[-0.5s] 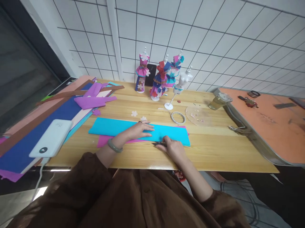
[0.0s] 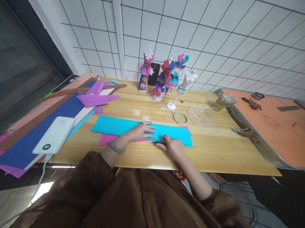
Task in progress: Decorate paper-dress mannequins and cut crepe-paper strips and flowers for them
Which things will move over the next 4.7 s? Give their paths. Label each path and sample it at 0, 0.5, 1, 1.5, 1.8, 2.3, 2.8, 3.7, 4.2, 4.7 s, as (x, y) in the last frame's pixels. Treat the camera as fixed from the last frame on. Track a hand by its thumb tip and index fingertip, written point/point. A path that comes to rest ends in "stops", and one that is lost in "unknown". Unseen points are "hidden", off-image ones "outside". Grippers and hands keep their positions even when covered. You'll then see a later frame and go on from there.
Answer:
turquoise crepe-paper sheet: (141, 130) (141, 130) (142, 130) (141, 130) (141, 130) (141, 129) (140, 129) (144, 131) (152, 131) (159, 132)
small black thread snips: (159, 142) (158, 142) (156, 142) (156, 142) (153, 141) (152, 140) (149, 140) (192, 132) (202, 131) (202, 132)
magenta crepe-paper sheet: (133, 141) (133, 141) (133, 141) (133, 141) (133, 141) (133, 141) (133, 141) (132, 140) (138, 141) (146, 142)
left hand: (152, 137)/(156, 134) (152, 137)/(156, 134) (153, 136)/(156, 135) (154, 133)/(157, 132) (154, 132)/(157, 132) (154, 131)/(157, 132) (154, 129)/(157, 130) (124, 104)/(141, 107) (133, 109)/(145, 111) (151, 130)/(153, 125)
right hand: (157, 144)/(163, 140) (156, 143)/(162, 141) (153, 143)/(160, 140) (153, 144)/(160, 141) (150, 143)/(157, 140) (150, 143)/(156, 141) (146, 142)/(154, 139) (188, 133)/(194, 130) (197, 134)/(200, 130) (197, 134)/(202, 131)

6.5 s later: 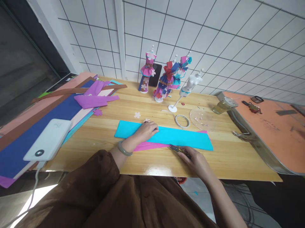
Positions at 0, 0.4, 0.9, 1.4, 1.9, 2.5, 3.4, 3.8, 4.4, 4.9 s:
small black thread snips: (175, 148) (175, 149) (173, 147) (170, 146) (169, 146) (168, 146) (166, 146) (165, 146) (163, 146) (162, 146)
left hand: (159, 131)/(157, 131) (159, 131)/(158, 131) (159, 132)/(158, 132) (160, 139)/(161, 129) (160, 141)/(161, 135) (159, 141)/(160, 135) (159, 142)/(160, 136) (159, 142)/(160, 136) (160, 141)/(160, 136) (155, 139)/(157, 132)
right hand: (180, 153)/(179, 149) (179, 154)/(177, 149) (176, 151)/(176, 147) (173, 149)/(172, 146) (172, 149)/(170, 145) (170, 149)/(169, 144) (168, 149)/(167, 145) stops

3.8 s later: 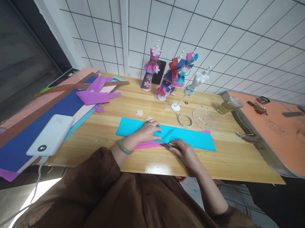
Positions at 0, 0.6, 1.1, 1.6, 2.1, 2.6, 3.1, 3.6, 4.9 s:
small black thread snips: (168, 145) (165, 144) (165, 145) (164, 144) (164, 144) (162, 144) (161, 144) (159, 143) (170, 148)
left hand: (162, 140)/(162, 134) (162, 140)/(162, 134) (157, 137)/(159, 130) (151, 138)/(154, 133) (150, 138)/(154, 132) (150, 138)/(154, 132) (150, 138)/(154, 132) (150, 138)/(154, 132) (147, 127)/(147, 127)
right hand: (171, 148)/(170, 144) (168, 147)/(167, 143) (168, 148)/(168, 144) (166, 147)/(165, 142) (167, 147)/(167, 143) (164, 146)/(164, 142) (164, 147)/(164, 142) (161, 146)/(161, 141) (173, 152)/(173, 147)

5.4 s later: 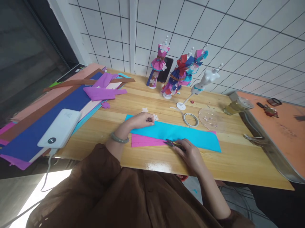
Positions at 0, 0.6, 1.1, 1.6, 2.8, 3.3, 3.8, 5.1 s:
small black thread snips: (171, 143) (160, 140) (159, 140) (159, 140) (156, 140) (153, 139) (151, 139) (148, 139)
left hand: (153, 125)/(153, 125) (152, 128)/(155, 123) (151, 128)/(156, 123) (151, 129)/(156, 124) (151, 128)/(155, 124) (150, 129)/(156, 124) (150, 129)/(155, 124) (143, 131)/(147, 122)
right hand: (174, 148)/(174, 143) (163, 143)/(163, 139) (162, 143)/(162, 139) (162, 143)/(162, 139) (159, 143)/(159, 139) (155, 142)/(157, 138) (154, 142)/(155, 137) (150, 141)/(151, 137)

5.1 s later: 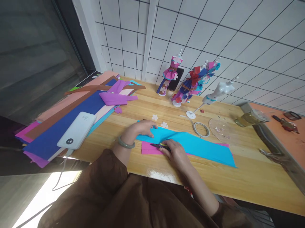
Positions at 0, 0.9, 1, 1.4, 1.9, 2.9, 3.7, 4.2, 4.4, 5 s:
small black thread snips: (159, 146) (156, 145) (155, 145) (154, 145) (152, 145) (151, 145) (150, 144) (150, 144) (150, 143) (147, 143)
left hand: (153, 138)/(157, 129) (152, 138)/(158, 128) (152, 138)/(158, 128) (152, 138)/(158, 129) (152, 138)/(158, 128) (147, 129)/(152, 124) stops
right hand: (160, 149)/(161, 144) (159, 149)/(160, 144) (158, 148)/(159, 144) (157, 148)/(158, 144) (154, 147)/(155, 143) (154, 148)/(155, 144) (152, 147)/(154, 143) (152, 146)/(153, 143) (152, 146)/(153, 143) (148, 145)/(150, 142)

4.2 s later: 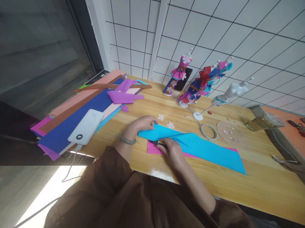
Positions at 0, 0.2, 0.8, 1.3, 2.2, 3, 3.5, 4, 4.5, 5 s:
small black thread snips: (156, 143) (156, 143) (153, 142) (151, 141) (147, 140) (145, 139) (152, 142) (146, 140) (144, 139) (144, 141)
right hand: (158, 146)/(159, 142) (158, 146)/(159, 143) (154, 145)/(156, 141) (152, 144)/(155, 140) (149, 143)/(151, 140) (146, 142)/(149, 138) (154, 146)/(156, 142) (148, 143)/(151, 139) (145, 142)/(148, 138) (145, 145)/(147, 141)

